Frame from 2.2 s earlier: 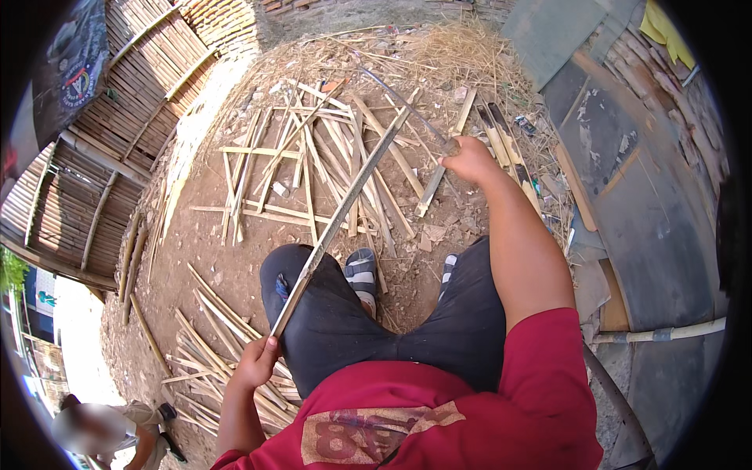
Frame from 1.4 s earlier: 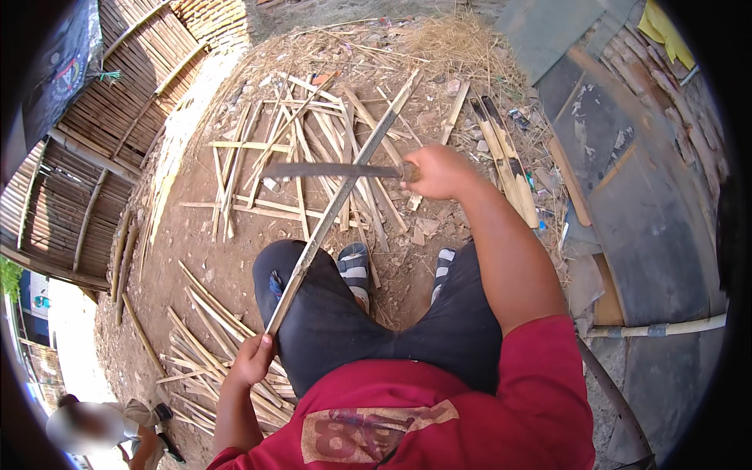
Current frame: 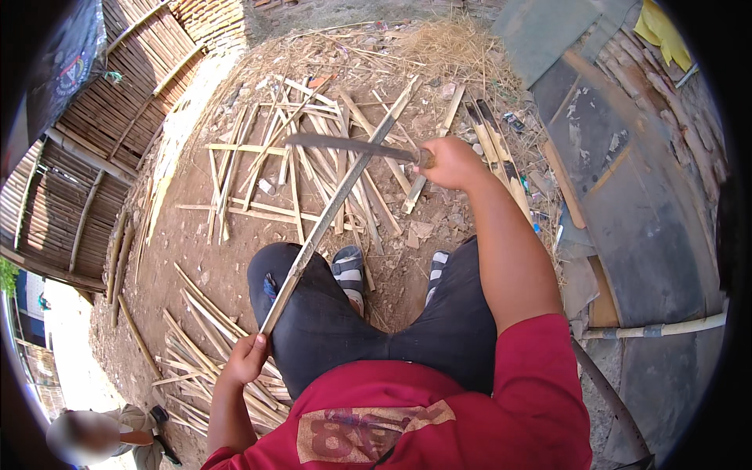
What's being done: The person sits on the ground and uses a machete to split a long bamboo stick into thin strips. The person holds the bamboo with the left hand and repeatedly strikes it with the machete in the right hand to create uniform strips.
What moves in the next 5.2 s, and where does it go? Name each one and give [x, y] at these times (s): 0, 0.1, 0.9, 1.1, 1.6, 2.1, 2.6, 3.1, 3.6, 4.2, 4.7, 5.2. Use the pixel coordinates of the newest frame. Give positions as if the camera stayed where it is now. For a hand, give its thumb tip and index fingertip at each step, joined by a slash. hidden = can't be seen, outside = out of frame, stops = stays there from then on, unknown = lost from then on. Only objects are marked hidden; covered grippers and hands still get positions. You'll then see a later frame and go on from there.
machete with wooden handle: [362, 147] [403, 108] [338, 179] [347, 162] [369, 124] [363, 121] [357, 123] [324, 163] [327, 185] [314, 250] [314, 241] [317, 236]
left hand: [262, 335]/[267, 357] [261, 334]/[268, 355] [276, 343]/[259, 350] [277, 338]/[260, 352] [277, 337]/[261, 352] [275, 332]/[267, 347] [274, 332]/[266, 348] [269, 331]/[271, 345] [272, 333]/[268, 349] stops
right hand: [421, 169]/[421, 148] [435, 152]/[442, 130] [394, 198]/[402, 176] [403, 188]/[408, 164] [408, 179]/[414, 154] [418, 169]/[425, 149] [400, 177]/[407, 153] [389, 198]/[387, 174] [390, 205]/[384, 187] [377, 241]/[365, 214] [382, 231]/[370, 204] [384, 229]/[376, 204]

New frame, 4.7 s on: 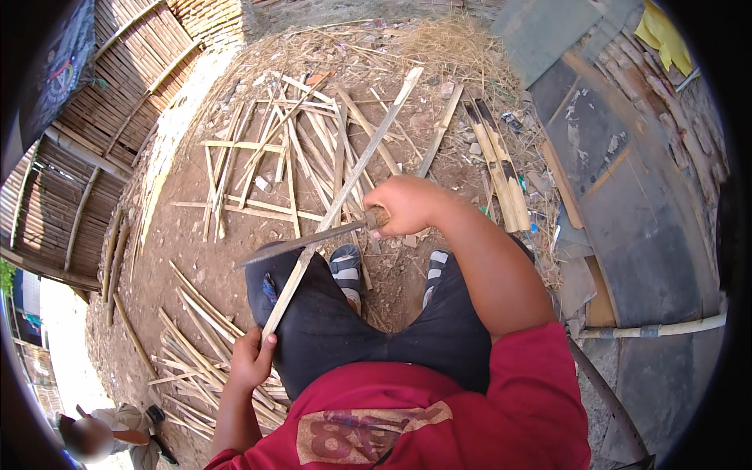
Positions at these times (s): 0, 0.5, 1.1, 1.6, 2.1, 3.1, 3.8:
machete with wooden handle: [315, 239] [318, 233] [372, 111] [392, 107] [373, 133] [431, 111] [352, 168]
long bamboo strip: [340, 200] [339, 198] [340, 196] [340, 200] [335, 217] [344, 231] [356, 215]
left hand: [273, 335]/[267, 345] [276, 333]/[263, 347] [276, 331]/[265, 345] [279, 333]/[263, 347] [272, 352]/[257, 363] [268, 345]/[252, 350] [277, 342]/[262, 357]
right hand: [384, 229]/[372, 202] [386, 228]/[378, 202] [407, 171]/[411, 155] [429, 157]/[434, 142] [423, 174]/[426, 149] [454, 158]/[460, 141] [419, 190]/[413, 160]

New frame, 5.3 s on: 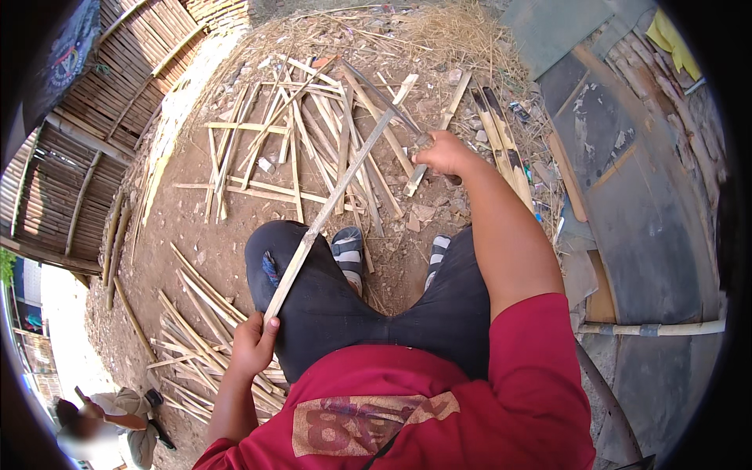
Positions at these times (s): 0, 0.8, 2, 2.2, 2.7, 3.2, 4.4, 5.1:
machete with wooden handle: [388, 103] [314, 209] [300, 201] [341, 135] [365, 108] [344, 138] [392, 96] [338, 158]
left hand: [276, 317]/[266, 335] [277, 319]/[264, 336] [280, 320]/[265, 335] [281, 317]/[266, 331] [281, 318]/[265, 333] [282, 318]/[264, 333] [276, 317]/[265, 333] [264, 335]/[258, 351]
right hand: [412, 161]/[420, 148] [383, 199]/[376, 179] [374, 208]/[362, 184] [396, 176]/[389, 161] [402, 163]/[409, 143] [397, 178]/[395, 154] [413, 155]/[416, 135] [409, 172]/[407, 145]

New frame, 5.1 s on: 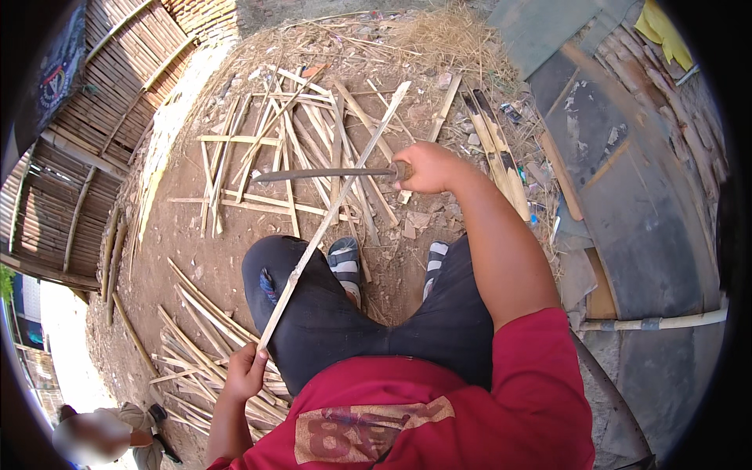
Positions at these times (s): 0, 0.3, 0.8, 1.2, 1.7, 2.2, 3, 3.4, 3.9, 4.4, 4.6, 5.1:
machete with wooden handle: [335, 172] [330, 161] [395, 108] [399, 104] [348, 139] [367, 127] [348, 129] [444, 65] [542, 76] [569, 56] [573, 70] [531, 37]
long bamboo strip: [331, 213] [328, 213] [341, 220] [339, 220] [336, 221] [339, 219] [339, 213] [351, 210] [367, 50] [505, 52] [512, 53] [489, 55]
left hand: [266, 349]/[260, 365] [264, 350]/[257, 365] [262, 345]/[255, 361] [262, 345]/[255, 359] [264, 347]/[253, 362] [266, 346]/[254, 360] [269, 349]/[254, 361] [266, 346]/[251, 354] [246, 221]/[236, 229] [414, 131]/[401, 140] [444, 145]/[433, 150] [438, 142]/[425, 114]
right hand: [406, 183]/[404, 157] [404, 180]/[400, 152] [428, 164]/[432, 143] [430, 159]/[436, 134] [415, 168]/[412, 143] [418, 168]/[420, 144] [406, 164]/[411, 140] [439, 126]/[452, 119] [485, 87]/[489, 98] [499, 86]/[501, 88] [501, 92]/[511, 96] [489, 101]/[500, 100]

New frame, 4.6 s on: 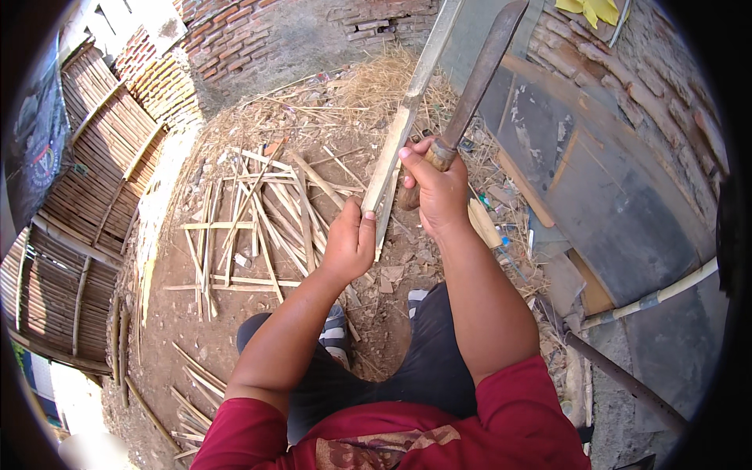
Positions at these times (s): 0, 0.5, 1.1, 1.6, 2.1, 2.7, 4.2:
machete with wooden handle: [470, 96] [425, 77] [344, 111] [304, 166] [290, 230] [273, 293] [280, 261]
long bamboo strip: [409, 103] [389, 113] [268, 119] [300, 200] [318, 238] [294, 255] [295, 265]
left hand: [371, 212]/[364, 218] [366, 210]/[348, 188] [131, 136]/[110, 83] [163, 241]/[154, 223] [244, 365]/[245, 375] [255, 389]/[259, 404] [248, 401]/[252, 420]
right hand: [403, 150]/[416, 149] [400, 159]/[411, 153] [390, 181]/[397, 160] [383, 200]/[378, 178] [367, 229]/[358, 211] [336, 285]/[328, 261] [347, 261]/[338, 237]

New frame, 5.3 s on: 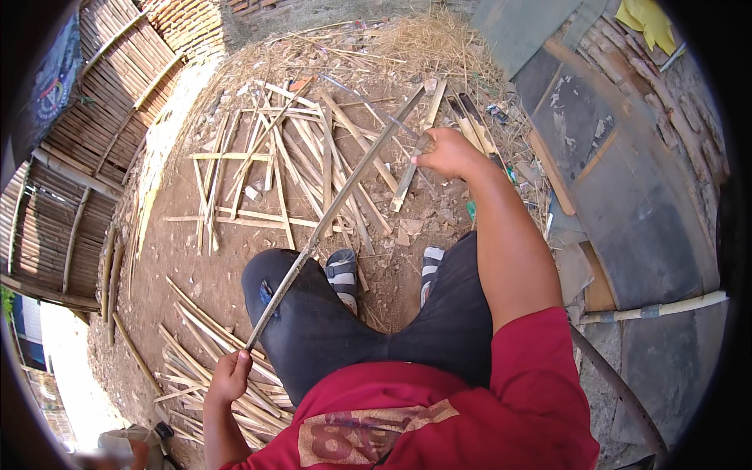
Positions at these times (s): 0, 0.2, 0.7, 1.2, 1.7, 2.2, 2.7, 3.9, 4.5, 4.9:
machete with wooden handle: [382, 113] [314, 220] [313, 220] [342, 142] [371, 123] [308, 167] [301, 207] [295, 209] [339, 139] [352, 138]
long bamboo strip: [333, 211] [329, 208] [334, 209] [322, 212] [323, 208] [324, 196] [331, 173] [324, 203] [329, 196] [322, 197]
left hand: [245, 351]/[248, 373] [245, 354]/[248, 376] [247, 352]/[250, 373] [247, 353]/[250, 373] [244, 350]/[249, 373] [257, 346]/[264, 374] [271, 322]/[277, 347] [270, 338]/[266, 355] [265, 336]/[268, 356] [261, 335]/[267, 356]
right hand: [409, 170]/[411, 145] [387, 222]/[374, 191] [386, 221]/[380, 191] [388, 199]/[388, 171] [400, 178]/[401, 156] [377, 197]/[378, 172] [377, 203]/[370, 181] [372, 212]/[362, 199] [389, 183]/[385, 165] [394, 183]/[394, 161]

